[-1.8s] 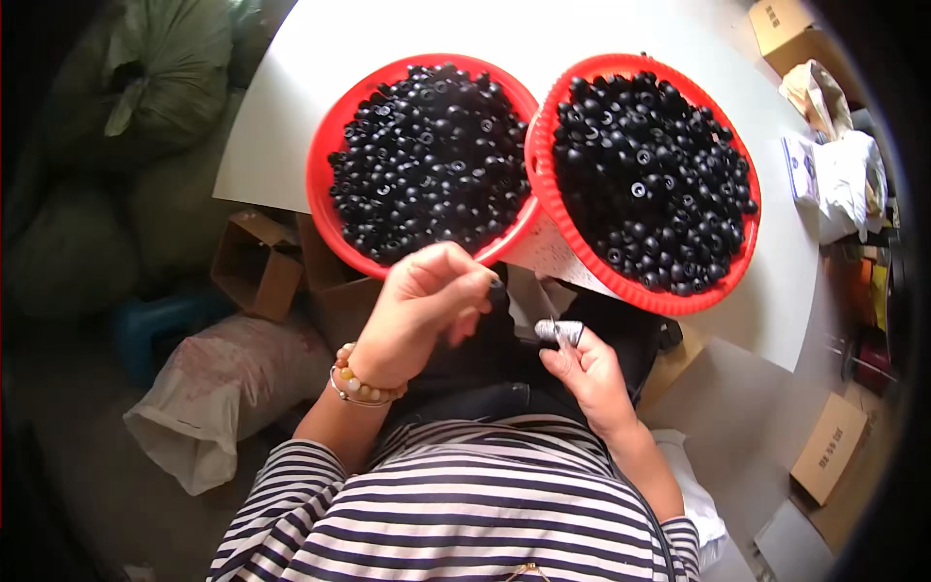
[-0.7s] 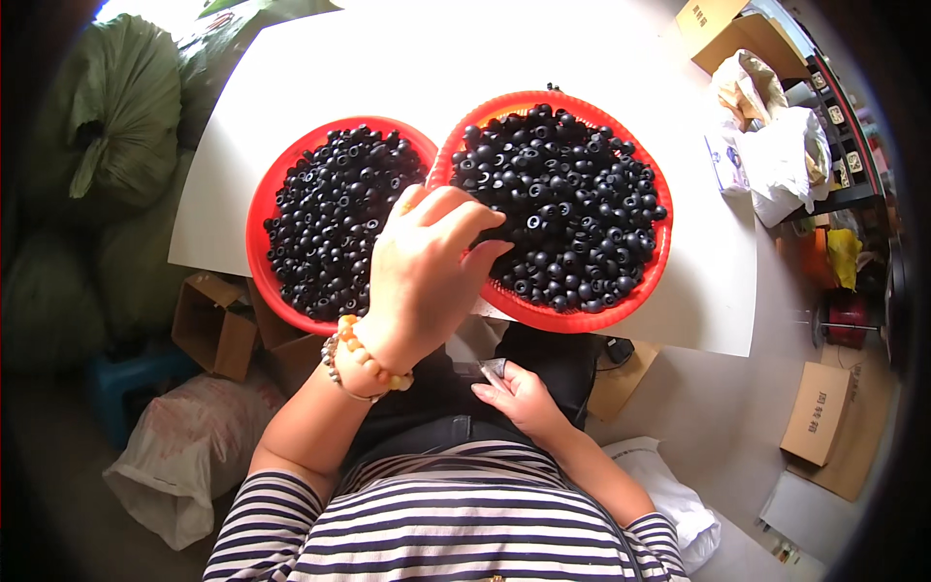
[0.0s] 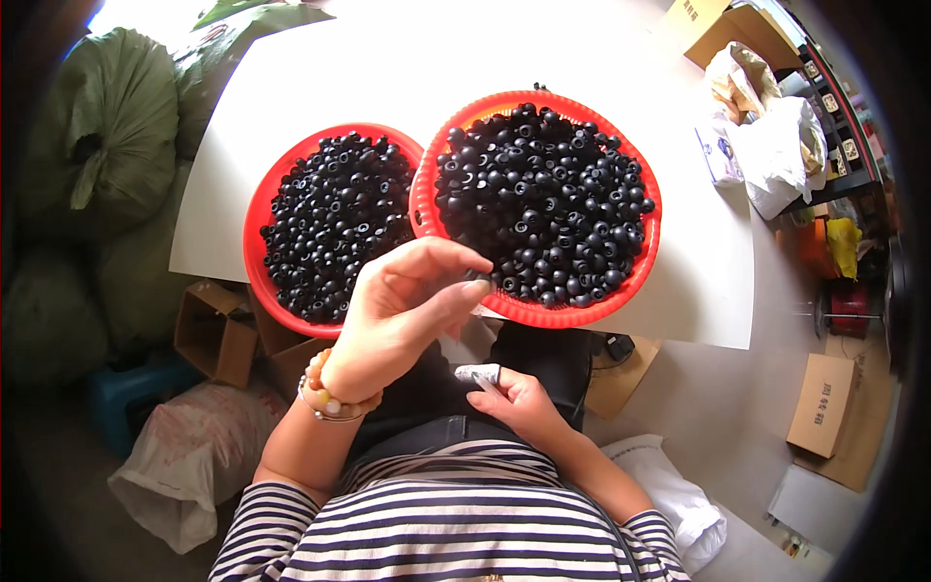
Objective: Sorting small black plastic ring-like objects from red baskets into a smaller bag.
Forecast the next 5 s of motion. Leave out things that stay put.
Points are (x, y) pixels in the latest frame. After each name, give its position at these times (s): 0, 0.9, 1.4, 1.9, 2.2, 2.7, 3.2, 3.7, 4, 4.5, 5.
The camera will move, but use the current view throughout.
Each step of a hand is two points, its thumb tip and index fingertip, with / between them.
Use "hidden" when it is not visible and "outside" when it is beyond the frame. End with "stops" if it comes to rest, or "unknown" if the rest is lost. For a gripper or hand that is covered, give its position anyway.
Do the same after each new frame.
small tape-wrapped blade: (487, 386) (470, 421) (474, 432) (476, 429) (475, 425) (471, 409) (473, 400) (479, 388) (472, 401) stops
black plastic bead: (476, 276) (454, 391) (456, 406) (458, 400) (457, 395) (454, 385) (454, 375) (451, 372) (449, 378) (453, 378) (457, 380)
left hand: (476, 293)/(484, 268) (436, 395)/(450, 376) (440, 410)/(452, 390) (447, 409)/(461, 383) (446, 403)/(457, 380) (444, 396)/(449, 377) (449, 386)/(446, 375) (440, 370)/(448, 370) (429, 357)/(450, 371) (432, 353)/(453, 374) (438, 355)/(451, 376)
right hand: (472, 394)/(464, 379) (476, 446)/(474, 395) (477, 454)/(477, 409) (482, 453)/(481, 411) (480, 448)/(477, 402) (478, 433)/(473, 390) (480, 421)/(471, 384) (491, 407)/(476, 360) (487, 423)/(476, 366) (480, 426)/(470, 374) (481, 420)/(467, 373)

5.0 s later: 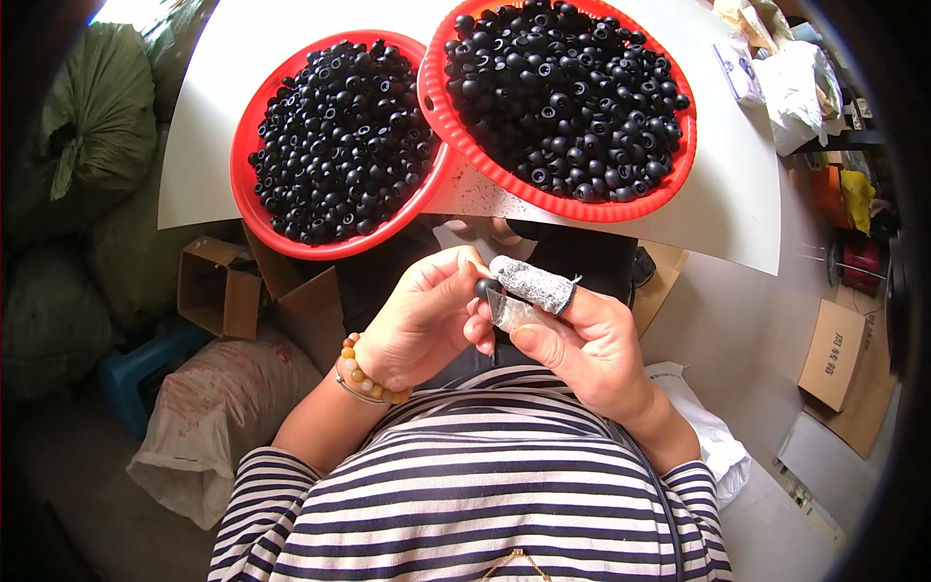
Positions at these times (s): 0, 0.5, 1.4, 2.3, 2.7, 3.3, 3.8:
left hand: (463, 259)/(480, 284) (462, 253)/(481, 276) (467, 261)/(479, 286) (473, 260)/(487, 283) (477, 263)/(490, 281) (481, 272)/(494, 286) (487, 292)/(498, 274)
right hand: (522, 333)/(500, 277) (523, 336)/(499, 267) (528, 339)/(502, 274) (531, 331)/(510, 276) (534, 341)/(513, 281) (535, 341)/(514, 286) (525, 346)/(521, 280)

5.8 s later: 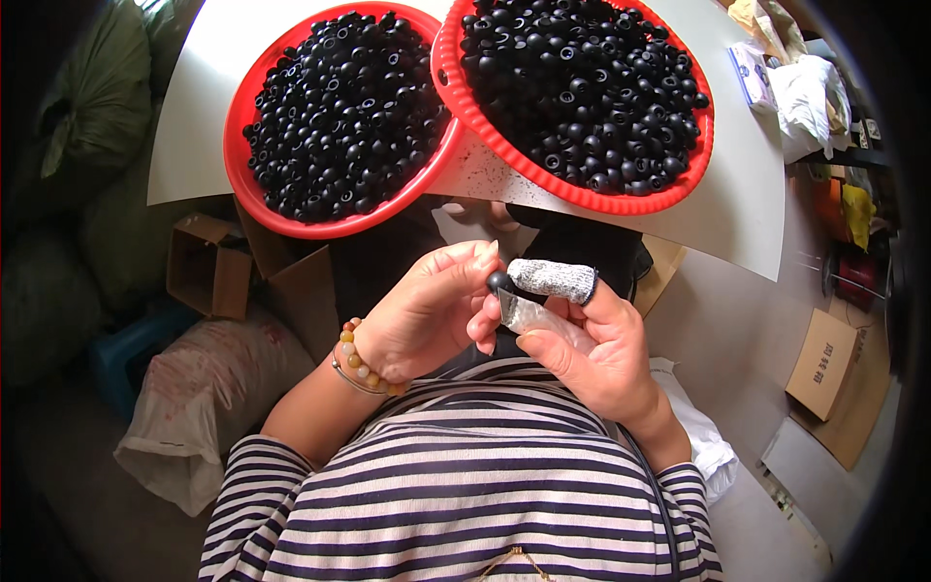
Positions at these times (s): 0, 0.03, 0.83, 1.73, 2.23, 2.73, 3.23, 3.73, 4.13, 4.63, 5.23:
small tape-wrapped blade: (522, 314) (522, 314) (552, 274) (513, 270) (525, 272) (514, 281) (554, 271) (520, 288) (517, 286) (516, 279) (508, 276)
black plastic bead: (499, 282) (499, 282) (532, 336) hidden hidden hidden hidden hidden hidden hidden hidden
black plastic bead: hidden hidden hidden hidden hidden (562, 147) (488, 228) (500, 256) (494, 255) (493, 250) (486, 250)
left hand: (485, 252)/(492, 273) (486, 251)/(492, 274) (522, 297)/(524, 327) (400, 131)/(400, 121) (574, 117)/(580, 86) (566, 160)/(569, 133) (472, 229)/(484, 204) (477, 265)/(485, 239) (481, 269)/(484, 239) (484, 270)/(484, 242) (480, 270)/(474, 247)
right hand: (538, 340)/(522, 279) (537, 340)/(521, 279) (554, 302)/(544, 236) (510, 280)/(501, 257) (521, 281)/(513, 267) (514, 293)/(505, 271) (560, 293)/(540, 249) (530, 309)/(515, 254) (523, 307)/(513, 255) (528, 302)/(516, 252) (523, 296)/(508, 250)

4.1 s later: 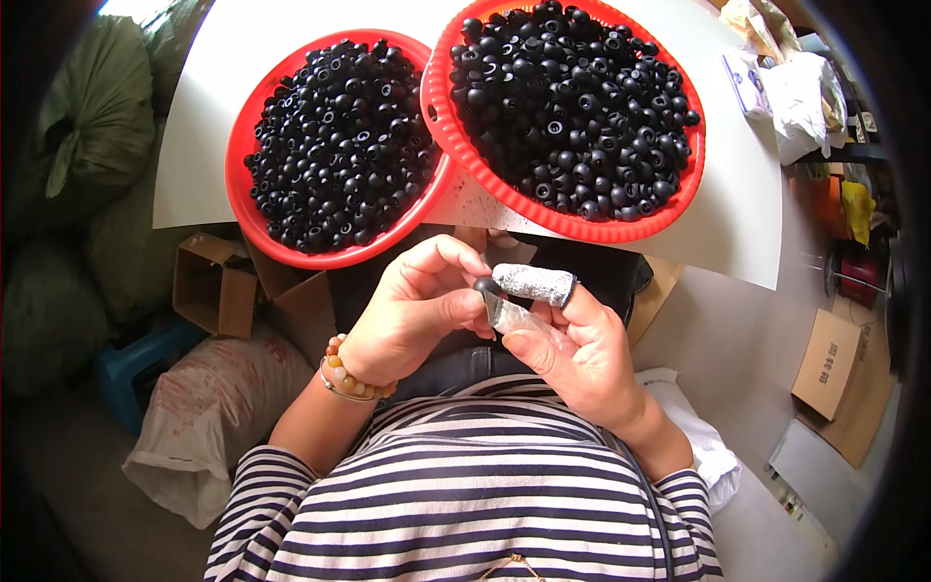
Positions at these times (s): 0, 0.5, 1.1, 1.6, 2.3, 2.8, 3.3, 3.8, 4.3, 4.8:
small tape-wrapped blade: (508, 316) (507, 309) (500, 307) (490, 299) (505, 305) (498, 309) (498, 311) (504, 306) (498, 316) (496, 319)
black plastic bead: (486, 287) (485, 282) (479, 281) (469, 274) (475, 278) (478, 283) (478, 287) (472, 278) (475, 290) (476, 295)
left hand: (473, 301)/(477, 270) (477, 301)/(476, 274) (473, 300)/(467, 278) (465, 293)/(459, 272) (454, 272)/(474, 259) (456, 277)/(475, 266) (455, 283)/(475, 272) (450, 265)/(470, 269) (456, 268)/(466, 280) (459, 274)/(461, 289)
right hand: (514, 337)/(504, 285) (519, 331)/(508, 283) (513, 326)/(499, 281) (504, 321)/(491, 279) (520, 323)/(503, 275) (508, 332)/(494, 285) (510, 330)/(493, 288) (514, 329)/(497, 280) (505, 337)/(495, 284) (512, 342)/(496, 292)

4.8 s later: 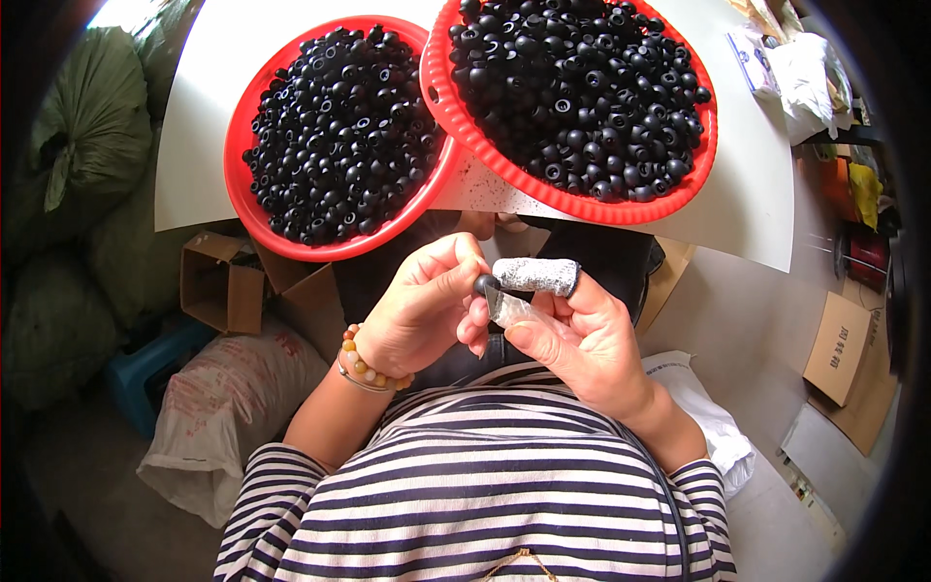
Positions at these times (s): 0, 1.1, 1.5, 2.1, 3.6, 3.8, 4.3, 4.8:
small tape-wrapped blade: (508, 308) (508, 309) (507, 309) (511, 307) (513, 305) (511, 304) (511, 300) (524, 284)
left hand: (467, 262)/(471, 277) (467, 252)/(473, 257) (466, 255)/(471, 273) (470, 256)/(481, 267) (479, 280)/(485, 260) (481, 281)/(485, 259) (483, 280)/(480, 261) (475, 272)/(481, 258)
right hand: (525, 331)/(507, 280) (526, 332)/(506, 282) (523, 331)/(507, 279) (517, 330)/(507, 274) (524, 326)/(512, 275) (522, 324)/(511, 274) (523, 324)/(511, 269) (541, 302)/(518, 261)

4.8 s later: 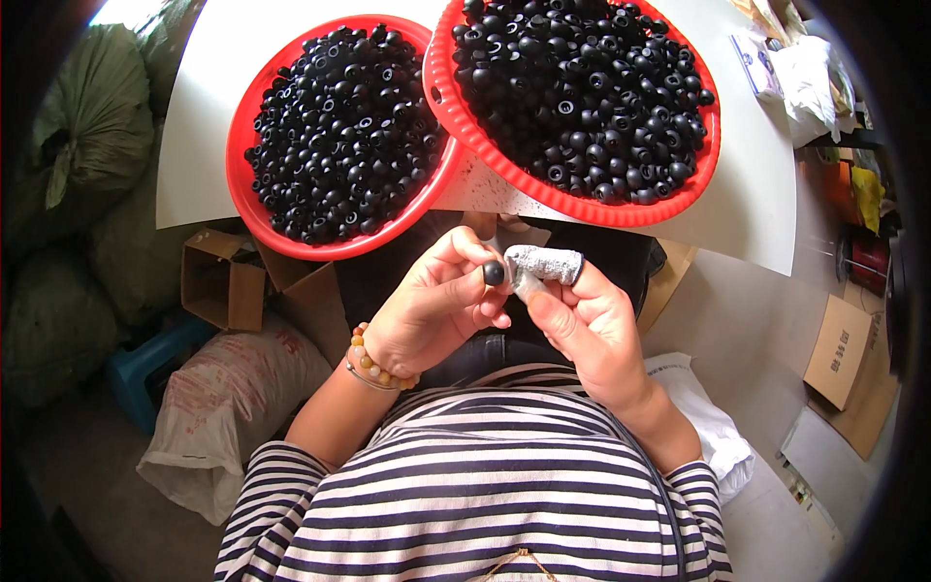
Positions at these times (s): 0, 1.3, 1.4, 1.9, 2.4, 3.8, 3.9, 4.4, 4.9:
left hand: (478, 272)/(483, 258) (363, 172)/(364, 161) (415, 168)/(411, 152) (554, 141)/(565, 109) (564, 134)/(569, 112) (485, 275)/(496, 248) (485, 275)/(497, 247) (489, 277)/(498, 248) (489, 282)/(499, 258)
right hand: (543, 303)/(521, 262) (516, 295)/(509, 279) (513, 291)/(507, 275) (526, 283)/(520, 273) (524, 290)/(517, 279) (528, 331)/(517, 267) stops

